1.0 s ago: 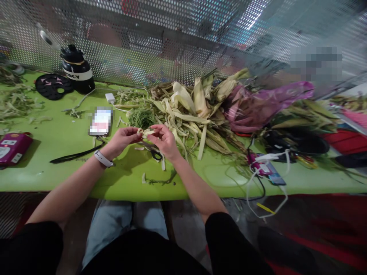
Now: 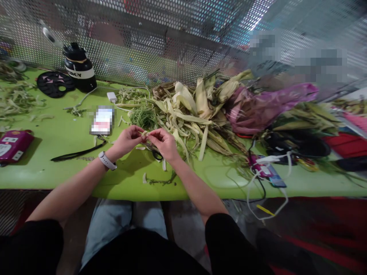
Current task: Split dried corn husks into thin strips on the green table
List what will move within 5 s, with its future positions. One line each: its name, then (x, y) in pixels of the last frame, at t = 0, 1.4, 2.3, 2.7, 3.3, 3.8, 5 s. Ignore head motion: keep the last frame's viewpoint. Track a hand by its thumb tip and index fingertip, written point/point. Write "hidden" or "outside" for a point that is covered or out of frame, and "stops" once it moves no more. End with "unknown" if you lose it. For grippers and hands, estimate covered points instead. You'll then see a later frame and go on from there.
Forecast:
small tied corn husk bundle: (144, 136) (146, 135) (148, 136) (149, 142) (152, 147) (152, 150) (148, 142)
left hand: (148, 139)/(144, 134) (146, 138)/(143, 137) (146, 139)/(146, 138) (150, 145)/(147, 142) (152, 150)/(150, 142) (153, 154)/(151, 150) (150, 141)/(150, 141)
right hand: (147, 136)/(150, 136) (149, 137)/(153, 129) (149, 135)/(157, 128) (153, 135)/(154, 133) (151, 142)/(149, 135) (151, 140)/(150, 124) (158, 128)/(156, 140)

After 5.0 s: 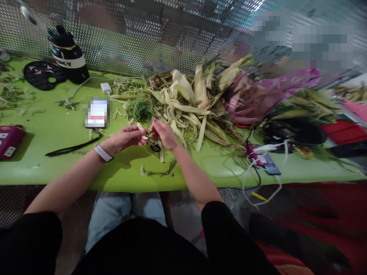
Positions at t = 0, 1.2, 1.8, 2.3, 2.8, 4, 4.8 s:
small tied corn husk bundle: (144, 134) (140, 127) (138, 124) (143, 122) (143, 124) (144, 135) (147, 142)
left hand: (146, 133)/(146, 133) (144, 128)/(142, 131) (141, 124)/(141, 125) (145, 129)/(145, 122) (147, 130)/(143, 124) (148, 137)/(148, 139) (152, 146)/(148, 151)
right hand: (154, 119)/(153, 132) (145, 131)/(145, 135) (150, 125)/(153, 130) (144, 132)/(146, 131) (145, 134)/(146, 135) (148, 125)/(154, 134) (145, 128)/(155, 137)

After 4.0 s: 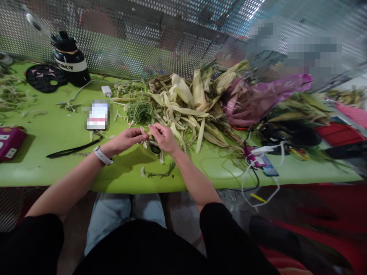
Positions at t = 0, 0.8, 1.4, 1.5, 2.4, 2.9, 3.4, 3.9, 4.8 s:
left hand: (149, 139)/(149, 141) (152, 148)/(149, 152) (149, 138)/(149, 143) (149, 140)/(147, 144) (145, 128)/(145, 136) (145, 132)/(147, 134) (146, 132)/(146, 135) (147, 135)/(146, 136) (153, 146)/(151, 146)

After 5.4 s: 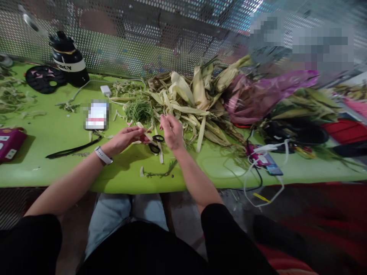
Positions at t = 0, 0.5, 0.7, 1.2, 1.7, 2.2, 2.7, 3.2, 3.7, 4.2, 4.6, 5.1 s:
small tied corn husk bundle: (143, 131) (139, 127) (139, 127) (144, 134) (147, 138) (146, 136) (140, 128) (139, 125) (140, 128) (139, 129) (133, 119) (115, 105)
left hand: (144, 131)/(147, 135) (143, 131)/(142, 131) (143, 130)/(141, 129) (146, 132)/(147, 136) (152, 144)/(150, 146) (149, 141)/(150, 142) (143, 128)/(145, 128) (142, 129)/(139, 126) (142, 129)/(141, 129) (141, 128)/(139, 129) (130, 117)/(130, 117) (112, 106)/(115, 110)
right hand: (162, 117)/(162, 129) (145, 132)/(149, 138) (145, 132)/(149, 138) (145, 128)/(153, 136) (145, 130)/(143, 127) (145, 134)/(144, 134) (166, 113)/(162, 117) (136, 139)/(138, 144) (147, 129)/(147, 134) (144, 128)/(146, 136) (147, 135)/(144, 134) unknown

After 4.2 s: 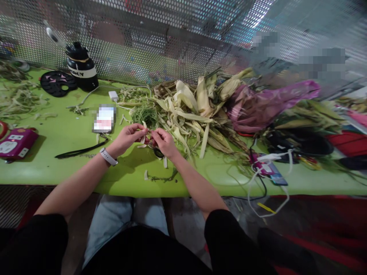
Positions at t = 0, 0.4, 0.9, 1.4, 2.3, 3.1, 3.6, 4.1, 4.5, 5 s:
small tied corn husk bundle: (146, 133) (141, 123) (125, 110) (133, 116) (133, 112) hidden hidden hidden hidden hidden
long pale corn husk strip: hidden hidden hidden hidden hidden hidden hidden (182, 123) (154, 137) (155, 159)
left hand: (148, 132)/(146, 133) (139, 121)/(138, 121) (123, 110)/(125, 114) (130, 116)/(131, 113) (128, 112)/(125, 109) (147, 133)/(147, 133) (147, 134)/(147, 132) (148, 131)/(148, 129) (154, 128)/(149, 130) (159, 145)/(153, 147)
right hand: (151, 132)/(152, 140) (155, 139)/(153, 137) unknown

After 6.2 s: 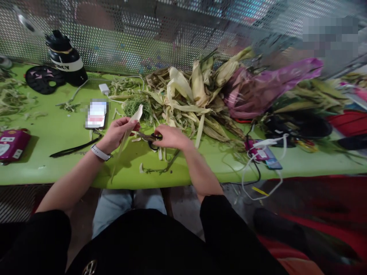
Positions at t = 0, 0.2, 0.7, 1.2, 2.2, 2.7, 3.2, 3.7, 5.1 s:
black-handled scissors: (150, 139) (148, 139) (151, 139) (154, 143) (154, 143) (151, 139) (161, 127) (161, 129) (154, 127)
long pale corn husk strip: (126, 136) (127, 133) (127, 133) (145, 148) (149, 151) (136, 127) (130, 117) (132, 117) (123, 122)
left hand: (138, 122)/(135, 126) (137, 122)/(135, 126) (136, 121)/(133, 124) (148, 136)/(141, 138) (148, 135)/(146, 139) (138, 125)/(137, 125) (132, 118)/(130, 123) (135, 120)/(133, 125) (127, 115)/(127, 117)
right hand: (153, 143)/(156, 138) (155, 146)/(155, 140) (157, 144)/(156, 138) (143, 131)/(147, 135) (146, 134)/(150, 135) (157, 146)/(158, 141) (161, 134)/(164, 129) (160, 138)/(164, 133) (150, 133)/(154, 132)

